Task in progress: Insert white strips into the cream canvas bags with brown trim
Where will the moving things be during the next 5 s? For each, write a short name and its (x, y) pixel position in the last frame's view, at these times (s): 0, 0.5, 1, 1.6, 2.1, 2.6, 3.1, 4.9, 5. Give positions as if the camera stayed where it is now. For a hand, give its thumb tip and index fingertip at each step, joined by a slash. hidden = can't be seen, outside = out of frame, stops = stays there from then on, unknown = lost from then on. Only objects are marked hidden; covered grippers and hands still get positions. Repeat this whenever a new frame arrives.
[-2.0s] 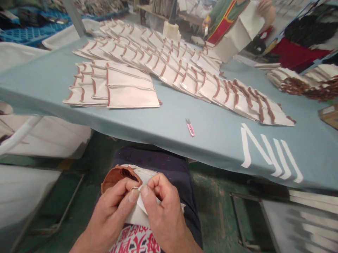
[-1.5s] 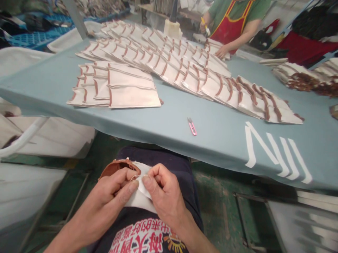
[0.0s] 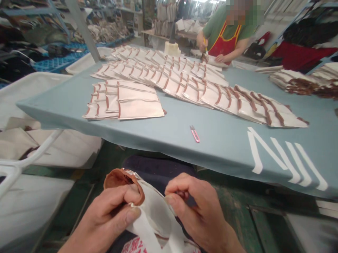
cream canvas bag with brown trim: (145, 207) (138, 212) (141, 203) (149, 205) (154, 202) (152, 206) (149, 208) (150, 201) (150, 201)
white fabric strip: (148, 232) (135, 235) (144, 230) (149, 224) (154, 220) (152, 220) (149, 224) (165, 224) (165, 226)
left hand: (140, 205)/(135, 215) (136, 211)/(124, 226) (143, 200)/(128, 221) (146, 192)/(136, 213) (146, 180)/(140, 200) (144, 184)/(132, 202) (146, 189)/(122, 206) unknown
right hand: (165, 197)/(164, 205) (136, 205)/(141, 216) (141, 199)/(151, 212) (152, 184)/(156, 194) (150, 177)/(153, 184) (150, 198)/(155, 187) (141, 202)/(156, 194) (164, 197)/(162, 205) (160, 196)/(160, 206)

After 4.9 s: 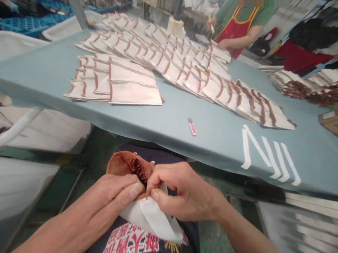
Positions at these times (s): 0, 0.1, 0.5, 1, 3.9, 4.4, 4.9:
cream canvas bag with brown trim: (142, 195) (143, 195) (147, 191) (147, 195) outside stops
white fabric strip: (157, 220) (156, 220) (154, 222) (156, 232) hidden hidden hidden
right hand: (157, 192)/(155, 200) (153, 191)/(153, 201) (154, 192)/(152, 202) (152, 204)/(154, 210) unknown

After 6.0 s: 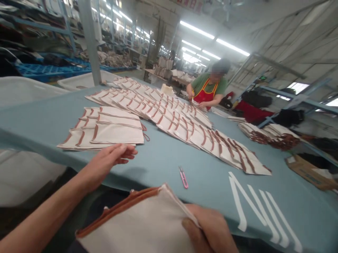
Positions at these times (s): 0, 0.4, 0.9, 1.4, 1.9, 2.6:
cream canvas bag with brown trim: (145, 225) (165, 250) outside outside outside outside
left hand: (131, 142)/(134, 150) (144, 230)/(149, 214) (155, 230)/(158, 235) outside outside outside
right hand: (185, 226)/(175, 227) outside/(168, 247) outside outside outside outside

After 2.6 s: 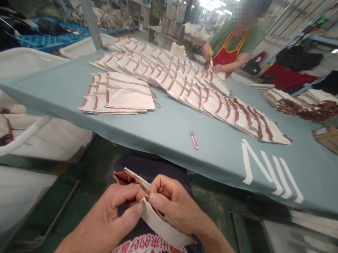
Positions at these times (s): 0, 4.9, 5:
white fabric strip: (247, 163) (210, 162) (194, 172)
right hand: (139, 200)/(155, 200) (216, 154)/(199, 162) (196, 165)/(183, 176)

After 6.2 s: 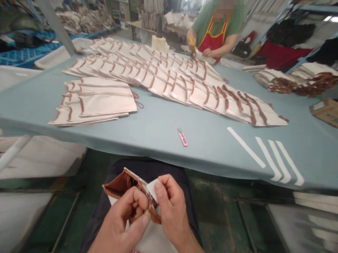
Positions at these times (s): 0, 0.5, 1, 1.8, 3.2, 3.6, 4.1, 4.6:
cream canvas bag with brown trim: (138, 207) (140, 214) (132, 208) (129, 208) (136, 198) (127, 200) (128, 203) (134, 238)
white fabric strip: (154, 190) (163, 200) (153, 205) (149, 201) (153, 206) (150, 203) (133, 214) outside
left hand: (153, 206)/(143, 215) (147, 203)/(148, 219) (144, 199)/(149, 213) (134, 195)/(143, 200) (133, 201)/(142, 206) (130, 198)/(136, 210) (128, 204)/(128, 216) (117, 226)/(106, 252)
right hand: (155, 180)/(152, 192) (160, 189)/(160, 204) (150, 200)/(152, 213) (143, 189)/(141, 197) (143, 195)/(143, 203) (140, 194)/(141, 202) (138, 207)/(131, 216) (109, 238)/(105, 240)

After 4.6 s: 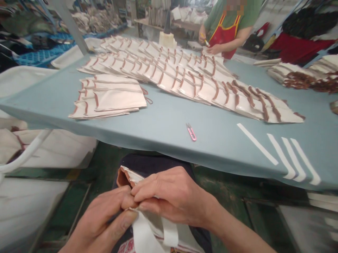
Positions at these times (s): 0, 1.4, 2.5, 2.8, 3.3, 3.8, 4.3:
white fabric strip: (145, 232) (144, 229) (154, 236) (155, 235) (160, 231) (163, 236) (162, 251)
left hand: (137, 204)/(128, 225) (142, 194)/(130, 212) (139, 213)/(148, 210) (126, 211)/(149, 205) (140, 201)/(147, 197) (155, 208)/(134, 226) (155, 215)/(145, 245)
right hand: (135, 210)/(129, 212) (151, 190)/(155, 195) (155, 210)/(154, 210) (146, 212)/(152, 207) (159, 198)/(158, 205) (158, 205)/(161, 219) (162, 237)/(160, 233)

